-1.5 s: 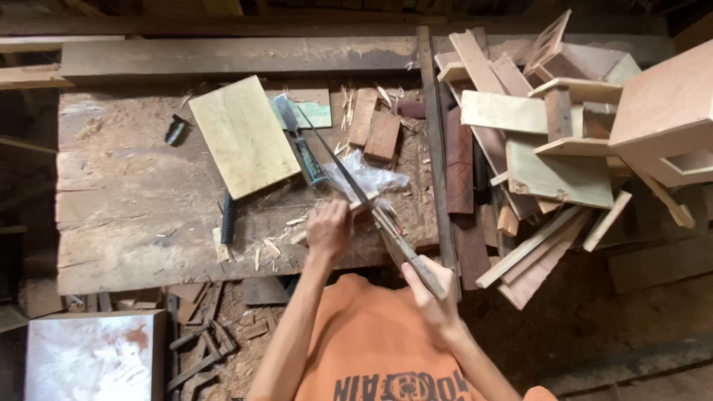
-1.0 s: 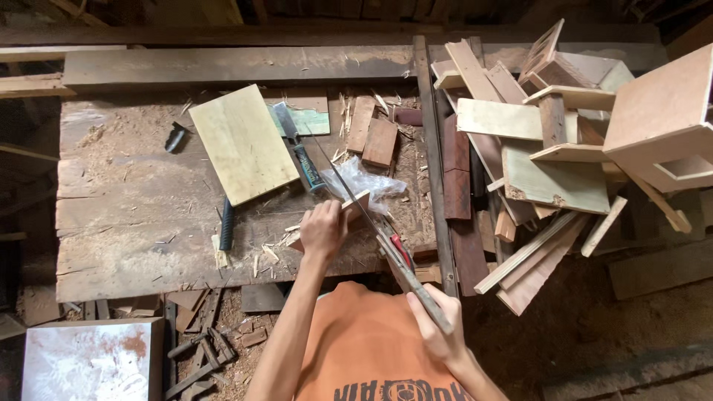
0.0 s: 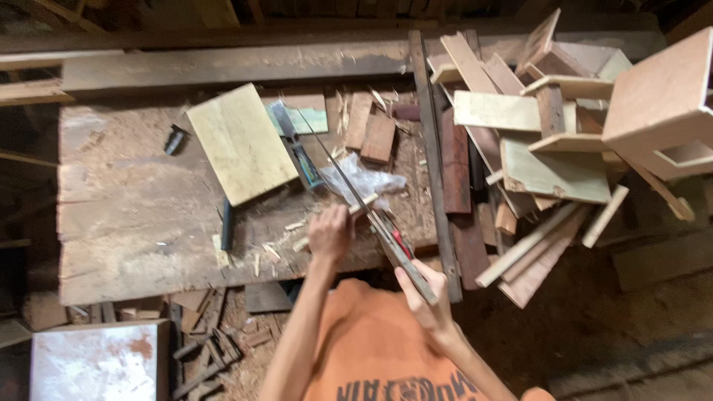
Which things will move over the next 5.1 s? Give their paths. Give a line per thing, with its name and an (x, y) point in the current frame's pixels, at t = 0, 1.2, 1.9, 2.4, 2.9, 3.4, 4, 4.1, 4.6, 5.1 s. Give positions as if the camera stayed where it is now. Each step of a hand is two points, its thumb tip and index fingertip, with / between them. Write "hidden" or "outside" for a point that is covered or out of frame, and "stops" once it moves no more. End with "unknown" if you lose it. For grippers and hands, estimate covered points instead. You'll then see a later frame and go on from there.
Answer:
hand saw with wooden handle: (371, 217) (372, 221) (375, 225) (375, 224) (362, 232) (370, 239) (360, 222) (369, 234) (368, 232) (359, 216)
small thin plywood piece: (335, 224) (333, 224) (338, 232) (328, 217) (316, 226) (320, 229) (325, 230) stops
left hand: (356, 214)/(344, 217) (353, 213)/(343, 221) (351, 221)/(347, 224) (341, 209)/(335, 209) (331, 212)/(323, 213) (336, 216)/(331, 218) (340, 217)/(333, 220) (339, 215)/(330, 210) (340, 216)/(331, 218) (340, 216)/(333, 217)

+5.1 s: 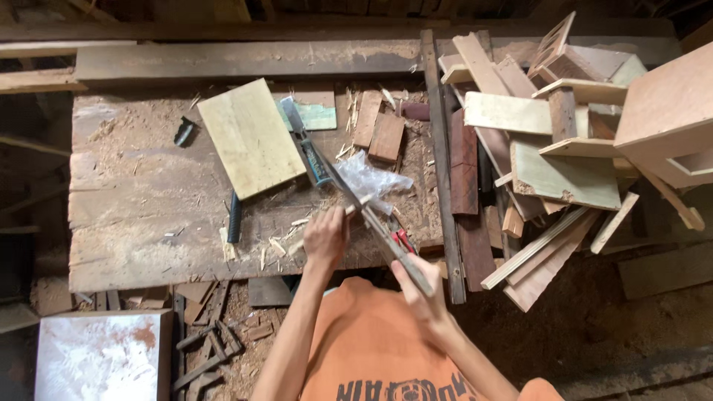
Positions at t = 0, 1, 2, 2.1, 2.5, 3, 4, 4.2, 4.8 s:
hand saw with wooden handle: (364, 213) (383, 235) (380, 232) (385, 240) (384, 239) (377, 228) (379, 229) (378, 216) (366, 216)
small thin plywood piece: (331, 225) (334, 225) (333, 226) (334, 227) (336, 231) (328, 219) (325, 207) (321, 215) (328, 221)
left hand: (345, 214)/(339, 214) (347, 212)/(340, 213) (351, 216)/(345, 216) (350, 215)/(344, 219) (352, 214)/(344, 219) (344, 209)/(335, 216) (339, 193)/(332, 195) (339, 197)/(328, 205) (342, 207)/(335, 206)
right hand: (403, 276)/(411, 291) (412, 288)/(409, 296) (415, 288)/(411, 290) (413, 289)/(413, 299) (412, 288)/(411, 297) (417, 294)/(421, 306) (421, 292)/(421, 301) (424, 282)/(423, 294) (403, 267)/(409, 283)

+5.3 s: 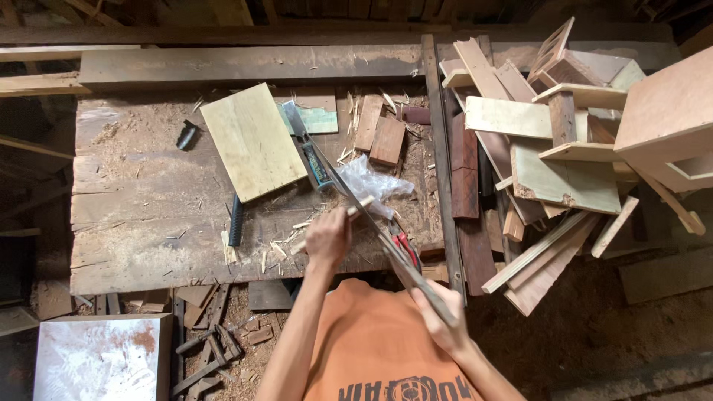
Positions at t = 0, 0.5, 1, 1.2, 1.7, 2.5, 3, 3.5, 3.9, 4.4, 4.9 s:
hand saw with wooden handle: (380, 234) (383, 232) (381, 225) (391, 241) (382, 229) (377, 222) (374, 214) (385, 231) (386, 236) (380, 223) (374, 216)
small thin plywood piece: (333, 225) (350, 238) (339, 224) (344, 231) (342, 233) (341, 234) (344, 233) (340, 224) (340, 229) (345, 232) (337, 224)
left hand: (348, 213)/(343, 221) (361, 232)/(360, 234) (358, 217)/(352, 222) (361, 222)/(355, 222) (356, 215)/(349, 222) (357, 215)/(349, 219) (361, 224)/(355, 224) (355, 215)/(350, 219) (359, 218)/(351, 220) (361, 220)/(354, 225) (352, 211)/(347, 221)
right hand: (413, 284)/(409, 288) (412, 284)/(413, 292) (419, 291)/(425, 303) (419, 291)/(417, 299) (413, 286)/(412, 293) (413, 280)/(410, 286) (409, 275)/(411, 287) (409, 281)/(410, 291) (408, 283)/(411, 294) (408, 273)/(411, 286) (407, 281)/(412, 292)

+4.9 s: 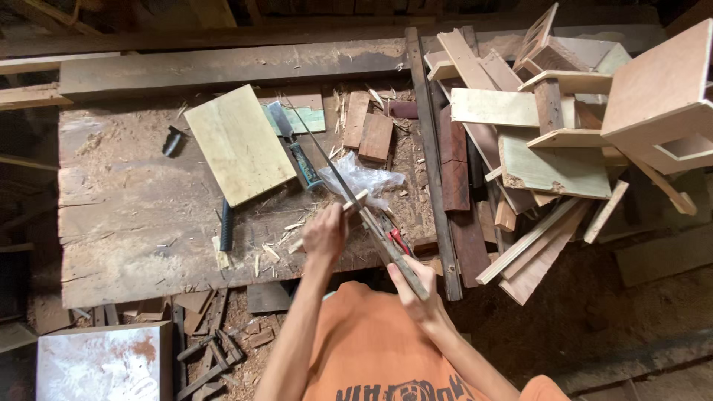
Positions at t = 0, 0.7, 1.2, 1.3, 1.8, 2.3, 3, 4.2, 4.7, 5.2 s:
hand saw with wooden handle: (363, 212) (366, 213) (374, 219) (382, 232) (382, 241) (372, 237) (370, 232) (372, 233) (363, 216) (371, 234)
small thin plywood piece: (329, 222) (341, 234) (337, 224) (338, 228) (320, 220) (318, 221) (319, 220) (332, 231) (324, 222) (324, 226)
left hand: (343, 208)/(339, 219) (353, 223)/(350, 225) (355, 213)/(348, 217) (353, 214)/(348, 217) (334, 206)/(330, 210) (331, 209)/(326, 208) (337, 206)/(330, 209) (348, 217)/(339, 218) stops
right hand: (400, 275)/(405, 286) (399, 270)/(407, 283) (408, 278)/(408, 287) (409, 282)/(412, 291) (419, 300)/(423, 309) (411, 294)/(417, 305) (408, 280)/(409, 288) (405, 283)/(409, 294) (404, 281)/(408, 295) (400, 279)/(400, 289)

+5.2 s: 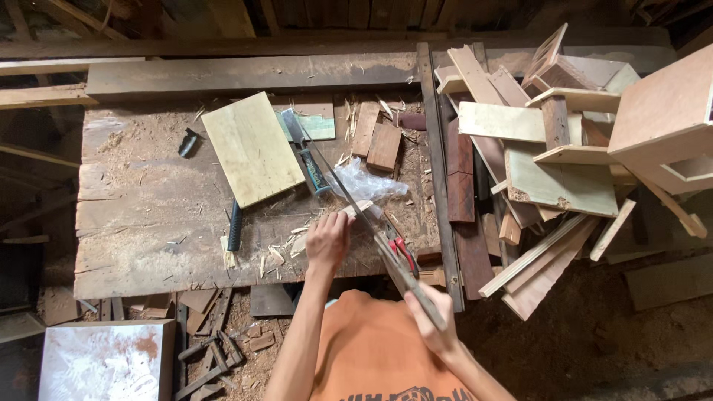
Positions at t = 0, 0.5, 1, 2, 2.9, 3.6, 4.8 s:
hand saw with wooden handle: (377, 236) (373, 225) (365, 212) (372, 229) (374, 219) stops
small thin plywood piece: (331, 228) (331, 225) (329, 224) (333, 233) (336, 229) (342, 230) (343, 236)
right hand: (403, 282)/(403, 292) (405, 279)/(404, 286) (406, 276)/(409, 290) (402, 278)/(406, 290) (412, 282)/(416, 299) (411, 275)/(412, 292) (410, 278)/(412, 293)

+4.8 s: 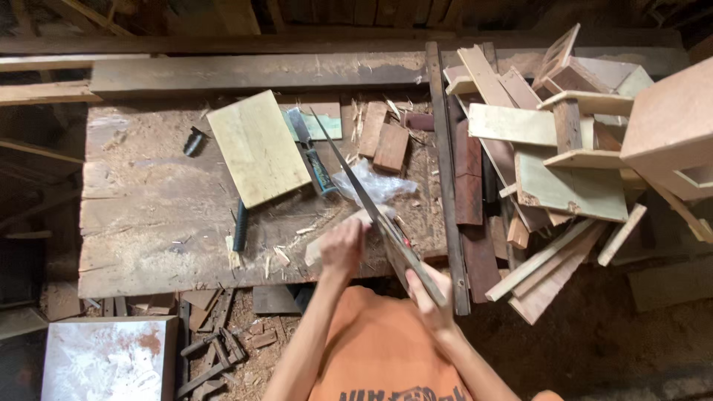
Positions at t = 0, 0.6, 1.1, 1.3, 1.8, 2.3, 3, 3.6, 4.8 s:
hand saw with wooden handle: (379, 222) (393, 236) (381, 224) (390, 244) (386, 243) (382, 244) (381, 233) (376, 225) (382, 231)
small thin plywood piece: (348, 235) (344, 229) (338, 225) (335, 223) (331, 221) (330, 223) (335, 223) (332, 221) (339, 224)
left hand: (361, 217)/(352, 228) (363, 219)/(355, 223) (355, 212)/(347, 218) (355, 211)/(346, 216) (346, 216)/(342, 212) (345, 213)/(340, 212) (353, 208)/(344, 211) (356, 209)/(346, 210) (359, 218)/(351, 214)
right hand: (415, 279)/(417, 294) (418, 286)/(415, 298) (416, 287)/(420, 302) (419, 296)/(421, 309) (425, 304)/(426, 312) (420, 300)/(422, 311) (410, 281)/(410, 292) stops

